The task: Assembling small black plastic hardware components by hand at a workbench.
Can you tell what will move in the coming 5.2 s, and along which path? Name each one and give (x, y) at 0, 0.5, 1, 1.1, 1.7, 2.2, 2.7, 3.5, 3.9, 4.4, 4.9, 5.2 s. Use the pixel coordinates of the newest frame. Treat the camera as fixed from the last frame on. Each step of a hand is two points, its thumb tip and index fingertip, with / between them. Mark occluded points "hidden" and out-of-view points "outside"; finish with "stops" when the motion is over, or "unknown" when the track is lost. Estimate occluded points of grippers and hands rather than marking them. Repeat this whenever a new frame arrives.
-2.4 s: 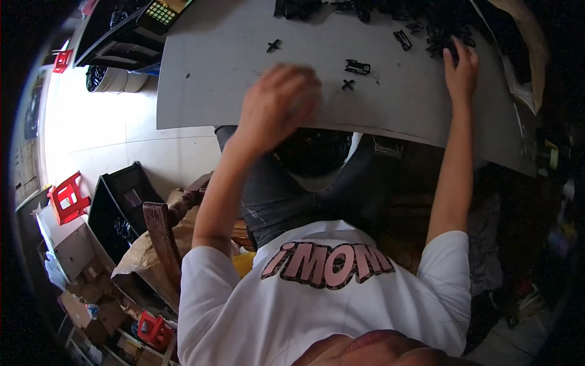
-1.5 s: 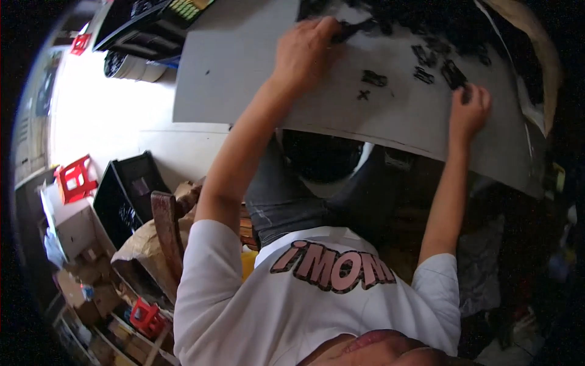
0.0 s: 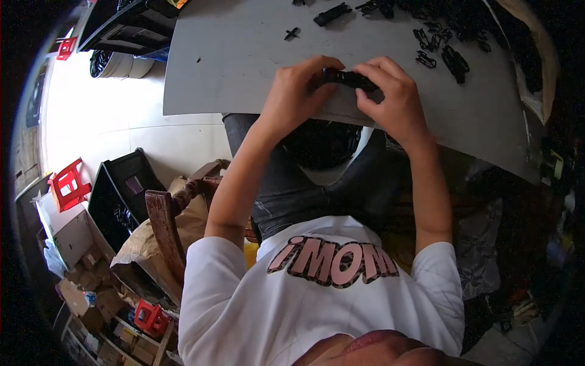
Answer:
long black plastic body: (336, 76) (337, 81) (343, 84) (313, 63) hidden hidden hidden hidden hidden hidden hidden hidden
black oval cover: (369, 85) (363, 96) hidden hidden hidden hidden hidden hidden hidden hidden hidden hidden
long black plastic body: (333, 15) (333, 15) (333, 15) (333, 15) (340, 48) (353, 80) (348, 79) hidden hidden hidden hidden hidden
black slotted clip: (426, 59) (426, 59) (426, 59) (426, 59) (426, 59) (403, 70) hidden hidden hidden hidden hidden hidden
black oval cover: hidden hidden hidden hidden (459, 76) (411, 79) (371, 92) hidden hidden hidden hidden hidden
long black plastic body: hidden hidden hidden hidden hidden hidden hidden hidden (374, 7) (355, 69) stops
black slotted clip: (421, 38) (421, 38) (421, 38) (421, 38) (421, 38) (421, 38) (421, 38) (421, 38) (420, 64) (410, 86) stops
black oval cover: hidden hidden hidden hidden hidden hidden hidden hidden hidden (453, 64) (440, 95) (443, 107)
left hand: (330, 87)/(337, 69) (337, 89)/(340, 71) (335, 76)/(338, 66) (316, 44)/(317, 39) (327, 57)/(321, 46) (345, 87)/(346, 69) (358, 84)/(359, 65) outside (379, 15)/outside (353, 72)/(355, 56) (353, 75)/(356, 59) (354, 78)/(360, 58)
right hand: (364, 87)/(360, 67) (357, 96)/(353, 73) (373, 94)/(376, 89) (412, 70)/(415, 65) (450, 77)/(458, 68) (406, 80)/(406, 63) (370, 93)/(372, 72) (424, 38)/(429, 32) (417, 60)/(416, 54) (457, 58)/(460, 59) (442, 94)/(449, 92) (442, 107)/(445, 89)

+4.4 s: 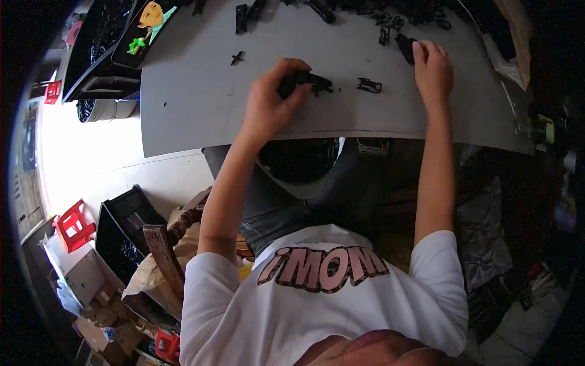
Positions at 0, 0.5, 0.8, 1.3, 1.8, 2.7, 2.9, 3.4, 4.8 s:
long black plastic body: (305, 82) (304, 84) (305, 85) (310, 88) (308, 91) (285, 144) hidden hidden hidden
black oval cover: (410, 51) (403, 86) (407, 98) (376, 94) (332, 95) hidden hidden hidden hidden
long black plastic body: (241, 18) (241, 18) (241, 18) (241, 18) (241, 18) (241, 18) (241, 18) hidden (309, 91)
black slotted clip: (384, 36) (384, 36) (384, 36) (384, 36) (384, 36) (384, 36) (386, 31) (379, 80) (345, 86)
black oval cover: hidden (401, 53) (401, 53) (401, 53) (401, 53) (401, 53) (401, 53) (401, 53) (355, 89)
left hand: (304, 86)/(303, 70) (304, 89)/(305, 72) (305, 92)/(307, 71) (307, 94)/(310, 75) (313, 95)/(316, 76) (300, 148)/(300, 131) (297, 124)/(300, 106) (267, 23)/(264, 4) (306, 99)/(305, 84)
right hand: (412, 44)/(417, 44) (405, 85)/(412, 80) (407, 98)/(405, 79) (371, 94)/(371, 77) (331, 98)/(327, 78) (343, 103)/(347, 99) (378, 31)/(387, 25) (384, 72)/(387, 68) (352, 93)/(349, 76)

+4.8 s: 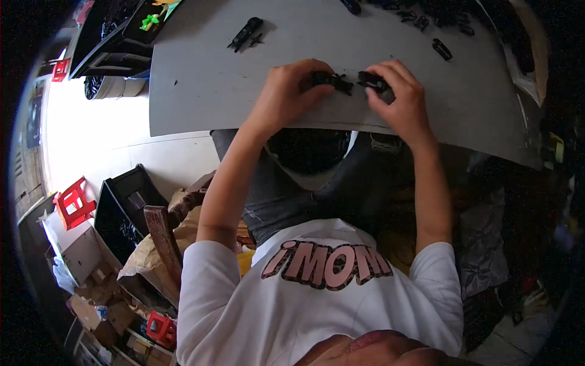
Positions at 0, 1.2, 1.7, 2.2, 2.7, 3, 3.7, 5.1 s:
long black plastic body: (245, 34) (257, 25) (327, 56) (322, 72) (328, 69) (324, 72) (333, 71) hidden
black slotted clip: hidden (395, 30) (392, 67) (387, 66) (356, 68) hidden hidden hidden
black oval cover: (441, 49) (441, 49) (447, 58) (400, 63) (370, 73) hidden hidden hidden
left hand: (325, 88)/(326, 73) (256, 26)/(248, 16) (339, 59)/(336, 33) (327, 63)/(325, 58) (330, 77)/(332, 59) (330, 76)/(331, 59) (330, 69)/(339, 56) (325, 65)/(323, 49)
right hand: (373, 87)/(372, 70) (401, 38)/(401, 27) (442, 53)/(449, 45) (403, 69)/(399, 51) (367, 77)/(363, 58) (347, 82)/(340, 59) (338, 80)/(345, 74) (448, 52)/(453, 51)

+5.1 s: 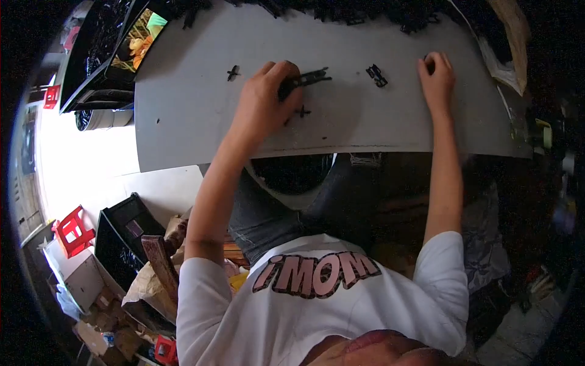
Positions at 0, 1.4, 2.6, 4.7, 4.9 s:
long black plastic body: (303, 81) (309, 99) hidden hidden hidden
black slotted clip: (377, 76) (329, 100) hidden hidden hidden
black oval cover: (430, 67) (344, 107) hidden hidden hidden
left hand: (296, 90)/(293, 74) (312, 107)/(314, 90) (300, 161)/(303, 140) (364, 44)/(357, 15) (366, 52)/(360, 25)
right hand: (421, 57)/(427, 54) (339, 108)/(332, 88) (356, 123)/(352, 122) (454, 29)/(462, 24) (438, 42)/(443, 35)

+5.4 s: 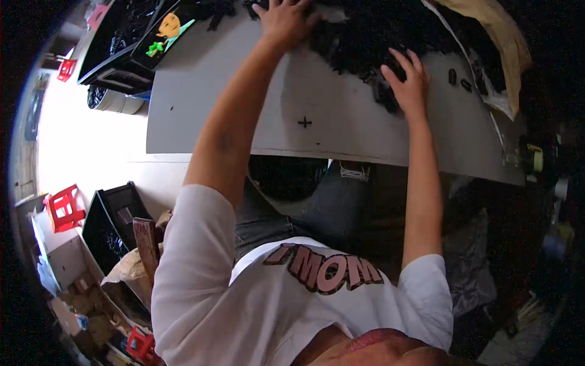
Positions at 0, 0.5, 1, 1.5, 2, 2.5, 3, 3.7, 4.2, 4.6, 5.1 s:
long black plastic body: hidden hidden hidden hidden hidden (269, 85) (290, 116) (300, 126) hidden hidden hidden
black slotted clip: hidden hidden hidden (335, 104) (326, 102) (325, 102) (305, 116) hidden hidden hidden hidden
black oval cover: hidden hidden (386, 112) (386, 112) (364, 112) (337, 110) (315, 118) hidden hidden hidden hidden
long black plastic body: hidden hidden hidden hidden hidden hidden hidden hidden (248, 74) (255, 109) (277, 110)
left hand: (320, 13)/outside (287, 65)/(291, 44) (363, 77)/(370, 70) (334, 103)/(333, 98) (292, 78)/(272, 67) (273, 88)/(263, 68) (290, 125)/(291, 109) (287, 122)/(290, 114) (247, 68)/(247, 57) (255, 89)/(259, 82) (278, 110)/(296, 86)
right hand: (385, 67)/(394, 51) (394, 77)/(397, 67) (378, 104)/(387, 100) (382, 110)/(388, 103) (362, 116)/(366, 100) (333, 108)/(329, 92) (315, 121)/(308, 104) (305, 139)/(314, 134) (335, 126)/(342, 107) (358, 70)/(362, 58) (380, 69)/(379, 64)

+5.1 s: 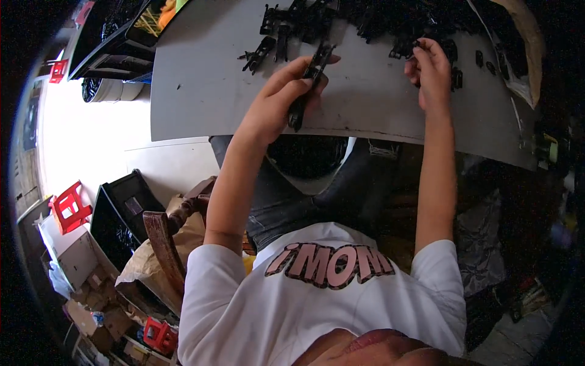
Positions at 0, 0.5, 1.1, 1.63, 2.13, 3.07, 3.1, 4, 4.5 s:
long black plastic body: (308, 85) (311, 86) (312, 85) (328, 100) (329, 104) (335, 102) (339, 102) hidden hidden
black slotted clip: (416, 48) (413, 57) (377, 86) (377, 86) (376, 84) hidden hidden hidden hidden
black oval cover: hidden hidden (411, 72) (417, 92) (387, 94) hidden hidden hidden hidden
long black plastic body: (282, 43) (282, 43) (282, 43) (282, 43) (282, 43) (282, 43) (282, 43) (319, 103) (348, 97)
black slotted clip: hidden (399, 50) (399, 50) (399, 50) (399, 50) (399, 50) (399, 50) (404, 50) (382, 82)
left hand: (310, 85)/(329, 59) (312, 79)/(334, 49) (314, 66)/(332, 54) (329, 107)/(333, 89) (330, 111)/(336, 93) (331, 103)/(335, 80) (333, 105)/(339, 82) (330, 86)/(330, 79) (371, 82)/(369, 73)
right hand: (413, 46)/(411, 40) (411, 56)/(411, 49) (406, 79)/(417, 73) (416, 89)/(422, 78) (375, 90)/(380, 71) (350, 109)/(350, 92) (351, 113)/(351, 98) (410, 56)/(409, 45) (380, 87)/(382, 72)

